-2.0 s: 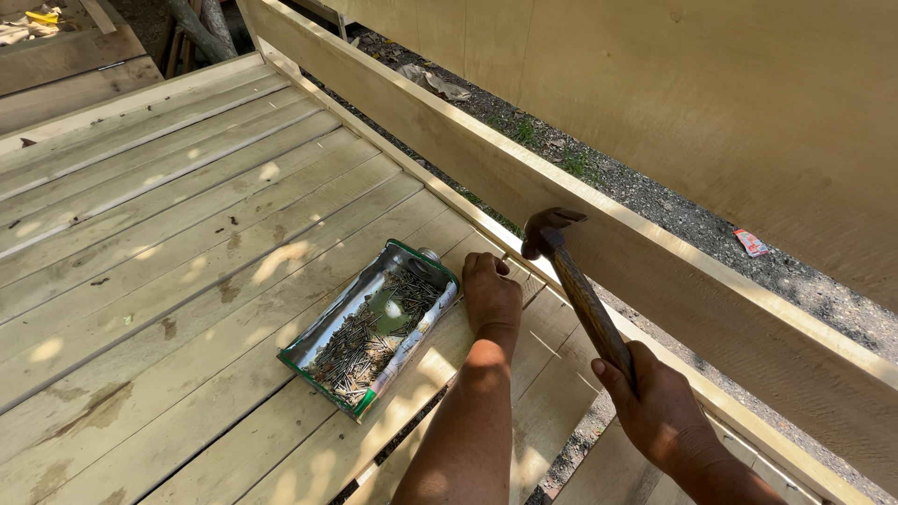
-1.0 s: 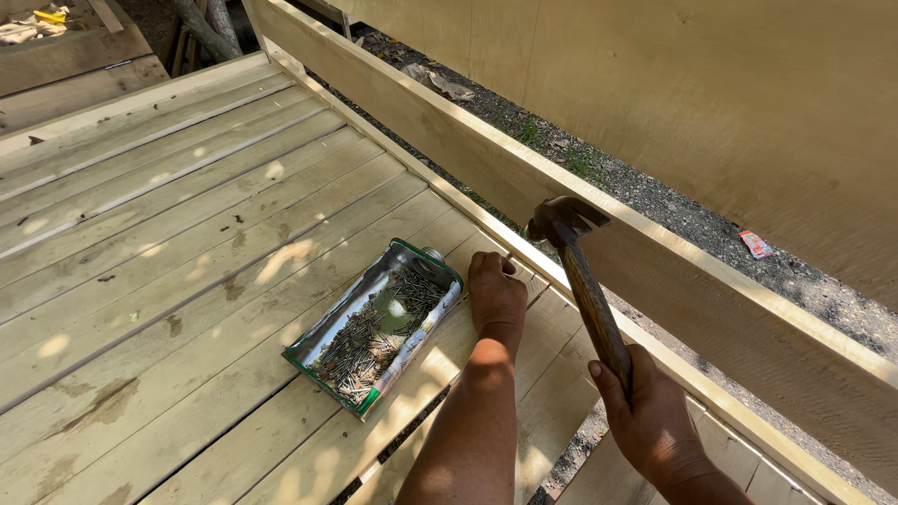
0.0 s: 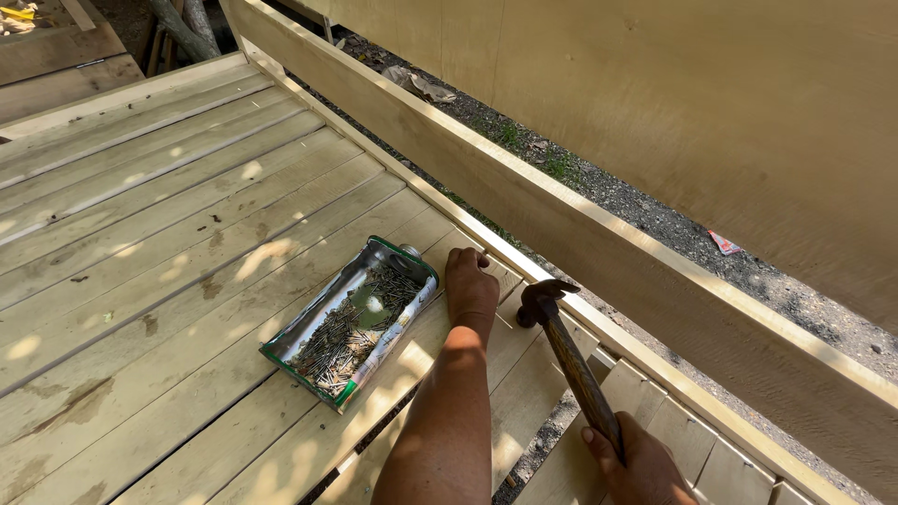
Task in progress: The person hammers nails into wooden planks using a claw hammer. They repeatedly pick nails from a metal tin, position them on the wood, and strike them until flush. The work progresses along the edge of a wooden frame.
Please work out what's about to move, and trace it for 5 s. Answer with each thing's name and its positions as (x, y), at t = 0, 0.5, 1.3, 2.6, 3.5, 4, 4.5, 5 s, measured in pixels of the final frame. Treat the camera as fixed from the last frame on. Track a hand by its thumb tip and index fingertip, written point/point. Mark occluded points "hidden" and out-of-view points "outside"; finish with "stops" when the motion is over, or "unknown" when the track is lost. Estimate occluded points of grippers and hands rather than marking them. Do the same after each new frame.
claw hammer with wooden handle: (571, 362) (582, 383) (583, 381) (583, 379) (573, 378) (579, 363) (560, 296) (536, 277)
small metal nail: hidden hidden hidden (448, 247) (487, 254) stops
left hand: (480, 271)/(483, 263) (496, 308)/(495, 283) (408, 291)/(401, 278) (445, 250)/(448, 241) (487, 252)/(485, 252) stops
right hand: (588, 429)/(601, 443) (597, 451)/(613, 458) (596, 450)/(613, 458) (596, 450)/(612, 455) (583, 446)/(600, 443) (598, 425)/(612, 436) (580, 355)/(599, 363) (552, 326)/(573, 336)

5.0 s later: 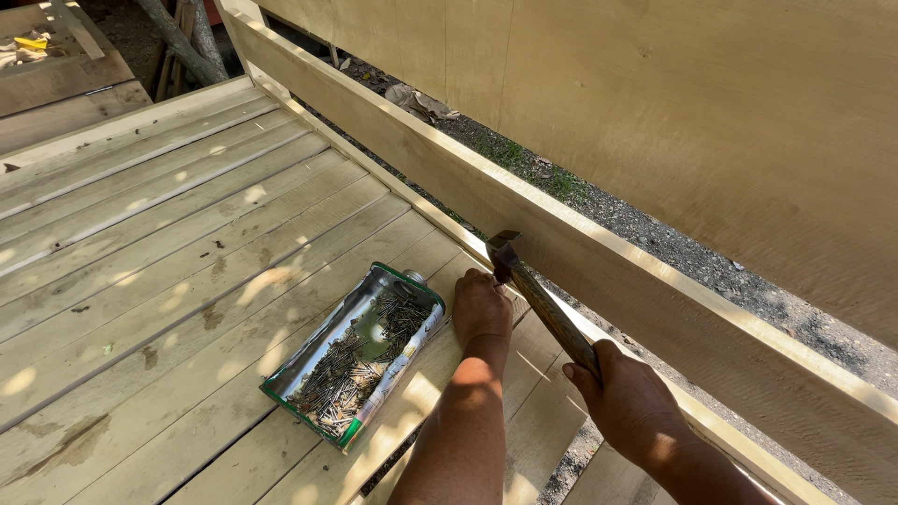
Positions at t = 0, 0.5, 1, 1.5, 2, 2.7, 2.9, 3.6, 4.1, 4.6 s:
claw hammer with wooden handle: (549, 310) (557, 297) (556, 301) (558, 302) (567, 323) (546, 330) (550, 319) (548, 337) (570, 386) (582, 397)
left hand: (498, 282)/(495, 285) (486, 289)/(491, 278) (479, 292)/(484, 284) (499, 287)/(495, 281) (491, 285)/(492, 280) (476, 289)/(480, 280) (475, 287)/(480, 279) (477, 290)/(480, 281) (487, 304)/(491, 282) (462, 330)/(463, 321)
right hand: (568, 364)/(590, 374) (575, 360)/(596, 374) (571, 368)/(586, 379) (568, 371)/(590, 393) (580, 386)/(598, 404) (554, 384)/(566, 406) (558, 381)/(570, 399) (562, 392)/(575, 420) (584, 455)/(597, 472) (595, 475)/(615, 483)

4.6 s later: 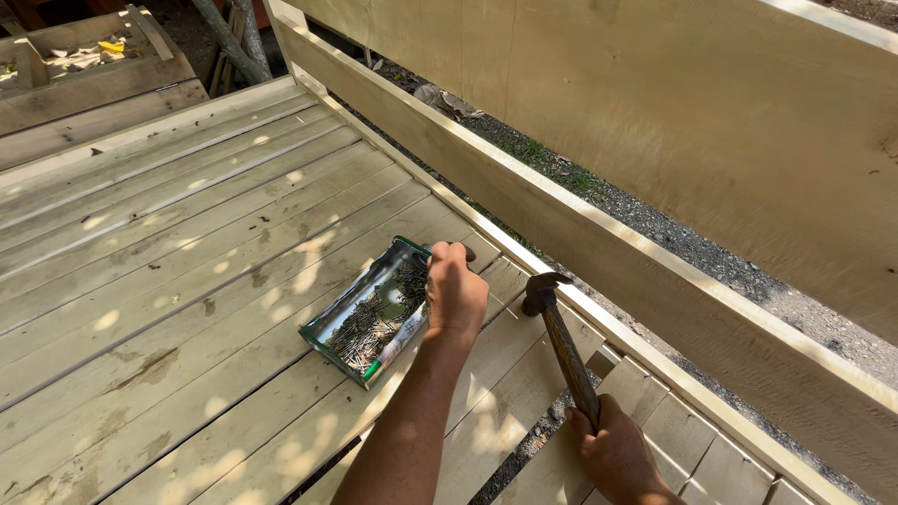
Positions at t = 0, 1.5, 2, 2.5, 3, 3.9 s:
green metal tin of nails: (373, 311) (373, 311) (373, 311) (373, 311) (374, 307) (343, 291)
left hand: (466, 287)/(467, 280) (380, 266)/(381, 256) (395, 260)/(399, 253) (395, 258)/(394, 254) (471, 295)/(479, 289) (469, 254)/(473, 247)

